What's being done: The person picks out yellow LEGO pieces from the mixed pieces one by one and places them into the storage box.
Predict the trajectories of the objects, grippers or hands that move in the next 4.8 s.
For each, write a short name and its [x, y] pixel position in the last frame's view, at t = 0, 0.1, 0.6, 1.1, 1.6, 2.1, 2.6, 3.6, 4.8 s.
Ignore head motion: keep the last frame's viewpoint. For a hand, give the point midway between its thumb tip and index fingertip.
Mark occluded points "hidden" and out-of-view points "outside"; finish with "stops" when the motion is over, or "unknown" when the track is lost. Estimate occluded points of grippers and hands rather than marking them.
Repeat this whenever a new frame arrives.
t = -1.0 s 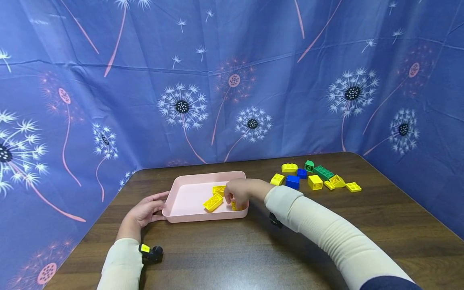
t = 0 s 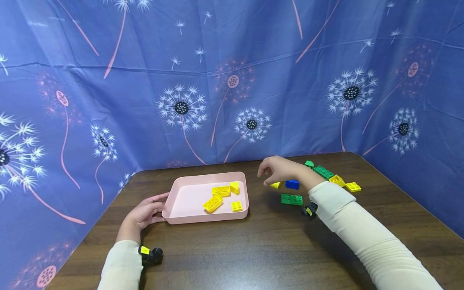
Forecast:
yellow curved brick: [276, 184] [276, 184] [276, 184] [276, 184] [274, 183] [272, 183] [271, 184] [252, 177] [223, 204]
right hand: [267, 182] [273, 181] [288, 177] [280, 178] [277, 183] [279, 185] [276, 186] [258, 181] [228, 209]

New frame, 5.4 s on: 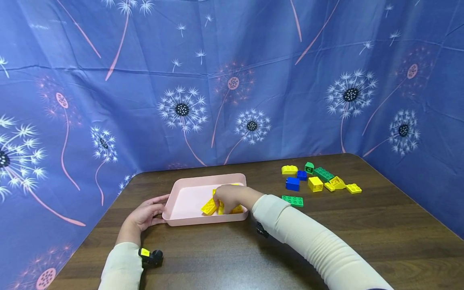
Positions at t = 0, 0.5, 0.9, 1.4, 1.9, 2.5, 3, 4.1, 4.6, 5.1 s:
tall yellow square brick: [315, 184] [315, 184] [315, 184] [315, 184] [315, 184] [315, 184] [316, 185] [316, 180] [301, 176] [284, 174]
right hand: [225, 213] [224, 213] [225, 211] [249, 188] [291, 182] [314, 182] [314, 184] [314, 180] [301, 177] [284, 176]

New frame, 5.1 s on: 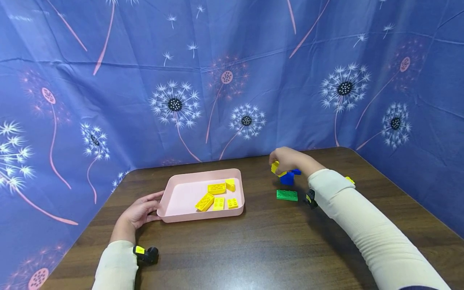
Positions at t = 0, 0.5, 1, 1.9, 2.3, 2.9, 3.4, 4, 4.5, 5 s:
tall yellow square brick: [278, 169] [252, 170] [231, 181] [230, 190] stops
right hand: [279, 170] [254, 172] [235, 184] [232, 194] [233, 196] [233, 192] [244, 179] [265, 165] [278, 158] [286, 161]

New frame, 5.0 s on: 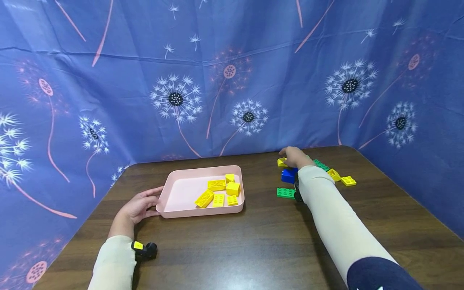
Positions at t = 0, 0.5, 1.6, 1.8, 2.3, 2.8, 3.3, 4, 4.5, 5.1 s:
long yellow rounded brick: [283, 163] [282, 163] [277, 161] [275, 162] [267, 168] [251, 173] [232, 181] [197, 199] [185, 204] [185, 207]
right hand: [287, 159] [288, 163] [280, 161] [278, 163] [270, 170] [256, 175] [234, 184] [197, 202] [186, 206] [188, 205]

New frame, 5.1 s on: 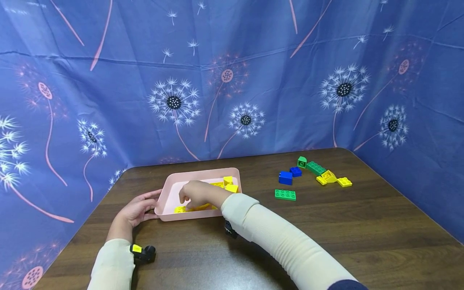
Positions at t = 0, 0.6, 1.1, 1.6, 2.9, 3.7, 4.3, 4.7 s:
yellow sloped brick: [328, 176] [328, 176] [328, 176] [328, 176] [328, 177] [328, 176] [304, 172] [287, 172]
right hand: [187, 208] [203, 195] [249, 183] [305, 170] [335, 179] [334, 177] [311, 174] [294, 174]

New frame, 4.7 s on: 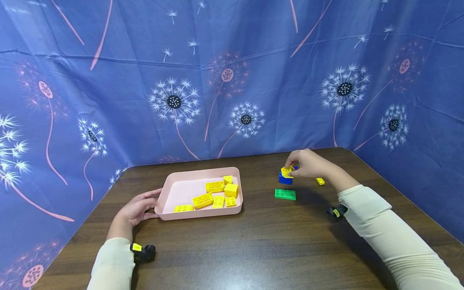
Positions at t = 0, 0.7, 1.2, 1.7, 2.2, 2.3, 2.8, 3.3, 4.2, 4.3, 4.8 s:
yellow sloped brick: [287, 172] [251, 175] [224, 180] [205, 187] [201, 190] stops
right hand: [294, 173] [257, 176] [228, 181] [208, 187] [203, 191] [203, 190] [209, 186] [221, 178] [271, 181] [278, 179] [312, 171]

